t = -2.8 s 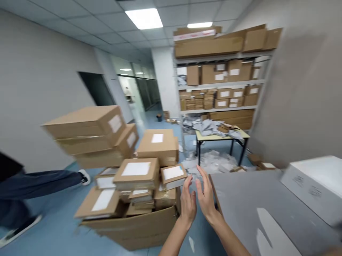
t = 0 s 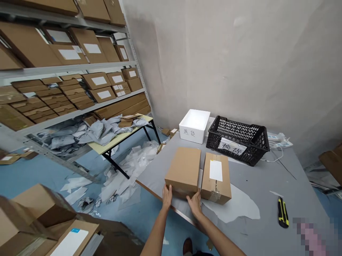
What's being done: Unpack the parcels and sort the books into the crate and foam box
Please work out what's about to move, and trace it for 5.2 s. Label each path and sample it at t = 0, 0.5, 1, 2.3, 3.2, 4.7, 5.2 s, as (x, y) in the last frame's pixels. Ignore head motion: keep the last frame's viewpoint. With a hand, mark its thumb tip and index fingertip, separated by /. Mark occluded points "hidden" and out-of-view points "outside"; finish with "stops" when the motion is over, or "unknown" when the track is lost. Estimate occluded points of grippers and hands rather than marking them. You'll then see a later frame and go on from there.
large cardboard box with yellowish tape: hidden hidden hidden hidden (170, 196) (153, 163) (157, 157)
left hand: (170, 185)/(168, 184) (152, 209)/(151, 202) unknown
right hand: (187, 196)/(194, 188) (152, 217)/(152, 204) unknown

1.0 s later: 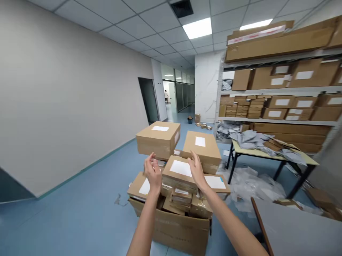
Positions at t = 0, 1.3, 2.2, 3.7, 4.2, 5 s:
large cardboard box with yellowish tape: (159, 139) (161, 129) outside (300, 205) (315, 206) (315, 206)
left hand: (154, 160)/(154, 154) (122, 136)/(126, 128) outside/(335, 250) (299, 222)/(304, 221) outside unknown
right hand: (189, 158)/(190, 150) (173, 140)/(177, 135) unknown

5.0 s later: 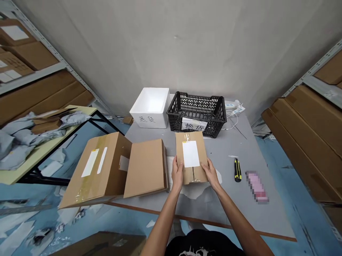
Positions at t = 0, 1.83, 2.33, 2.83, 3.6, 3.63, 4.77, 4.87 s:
small cardboard box with white labels: (191, 158) (197, 170) (195, 169) (195, 173) (201, 165) (201, 164) (202, 169) (201, 166)
left hand: (181, 162)/(176, 155) (184, 168)/(181, 166) (181, 172)/(180, 169) (178, 173)/(181, 171) (183, 181)/(181, 169) (183, 182)/(181, 169) (183, 163)/(185, 162) (183, 162)/(183, 160)
right hand: (202, 164)/(204, 157) (212, 169)/(211, 166) (205, 174)/(207, 163) (201, 178)/(201, 168) (223, 173)/(218, 168) (224, 174)/(219, 167) (206, 175)/(212, 164) (203, 172)/(204, 162)

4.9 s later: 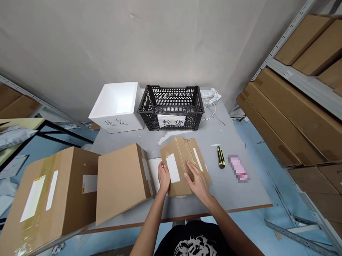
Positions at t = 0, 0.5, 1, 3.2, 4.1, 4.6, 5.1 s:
small cardboard box with white labels: (184, 166) (185, 164) (182, 165) (206, 163) (196, 169) stops
medium cardboard box with clear tape: (125, 181) (125, 181) (125, 181) (125, 181) (139, 174) (129, 173) (126, 171)
left hand: (166, 164)/(166, 162) (187, 176)/(177, 167) (167, 169)/(165, 165) (196, 172)/(192, 165) (123, 191)/(119, 185) (153, 188)/(141, 170) (156, 194)/(141, 174)
right hand: (186, 173)/(187, 162) (199, 164)/(196, 158) (200, 164)/(196, 158) (224, 174)/(224, 168) (155, 171)/(160, 163) unknown

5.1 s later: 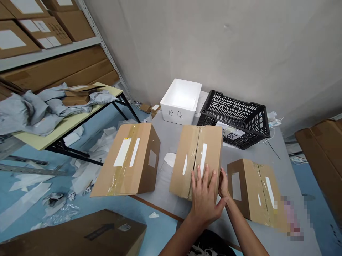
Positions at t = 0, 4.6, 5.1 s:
medium cardboard box with clear tape: (197, 162) (209, 174) (216, 193)

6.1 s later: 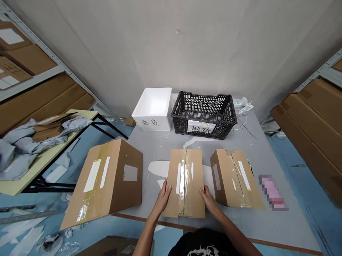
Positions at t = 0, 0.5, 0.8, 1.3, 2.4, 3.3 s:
small cardboard box with white labels: (235, 178) (235, 178) (235, 178) (235, 178) (241, 176) (243, 180)
yellow and black utility knife: hidden hidden hidden (255, 171) (251, 170) (248, 158)
left hand: (171, 185)/(170, 177) (169, 182)/(170, 174) (170, 178)/(172, 169) (176, 180)/(175, 168) (233, 182)/(223, 171) (237, 184)/(230, 172)
right hand: (200, 187)/(198, 185) (197, 194)/(196, 190) (194, 198)/(192, 194) (211, 193)/(206, 191) (248, 177)/(250, 174) (252, 166)/(249, 164)

